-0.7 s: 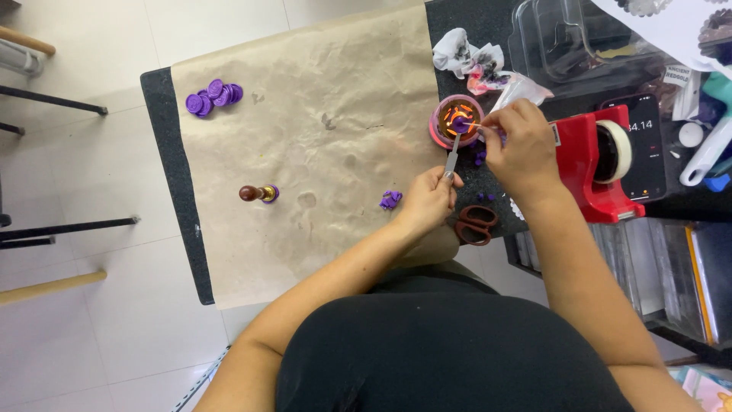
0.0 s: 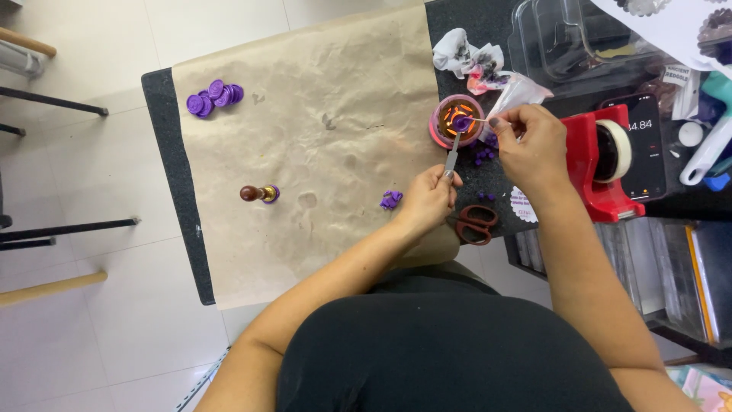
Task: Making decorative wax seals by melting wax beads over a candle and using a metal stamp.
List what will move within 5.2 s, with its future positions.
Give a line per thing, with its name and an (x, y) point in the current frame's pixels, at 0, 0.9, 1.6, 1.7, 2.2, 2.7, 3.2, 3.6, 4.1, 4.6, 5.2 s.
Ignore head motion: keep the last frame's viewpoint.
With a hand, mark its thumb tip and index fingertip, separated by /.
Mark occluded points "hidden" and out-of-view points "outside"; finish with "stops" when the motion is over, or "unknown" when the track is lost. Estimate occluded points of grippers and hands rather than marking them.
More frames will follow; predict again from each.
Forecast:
wooden cotton swab: (480, 120) (476, 124) (477, 124) (475, 126) (482, 129) (483, 128) (484, 128) (479, 129) (478, 130) (483, 127) (488, 136)
right hand: (493, 119)/(498, 124) (475, 126)/(484, 128) (481, 125)/(489, 127) (477, 129)/(484, 131) (491, 135)/(495, 142) (498, 133)/(499, 144) (491, 133)/(496, 132) (486, 136)/(490, 136) (486, 136)/(487, 138) (495, 134)/(491, 137) (494, 142)/(495, 141)

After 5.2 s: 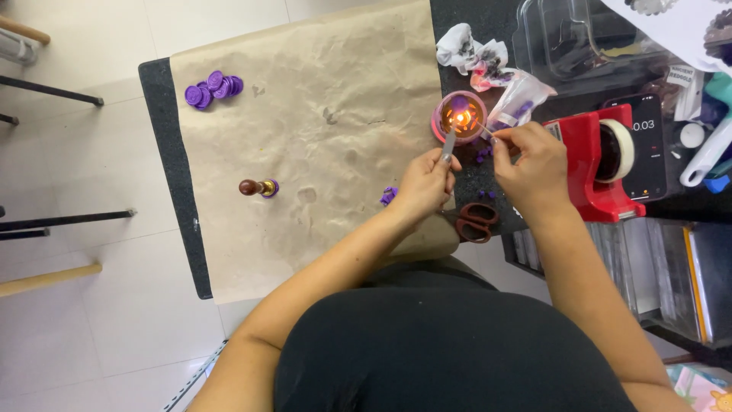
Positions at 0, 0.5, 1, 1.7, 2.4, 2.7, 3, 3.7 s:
metal wax melting spoon: (452, 132) (419, 154) (370, 191) (350, 209) (347, 215) (346, 216) stops
wooden cotton swab: (489, 133) (443, 183) stops
left hand: (444, 157)/(459, 167) (414, 179)/(429, 189) (372, 215)/(389, 220) (307, 263)/(306, 260) (338, 265)/(319, 232) (342, 264)/(320, 232) (345, 268)/(321, 234) (354, 262)/(322, 228)
right hand: (496, 139)/(496, 138) (457, 186)/(458, 183) (370, 207)/(366, 205) (362, 213)/(360, 219) (361, 222)/(358, 221) (361, 224)/(358, 223) (360, 224)/(357, 222) (356, 225)/(358, 228)

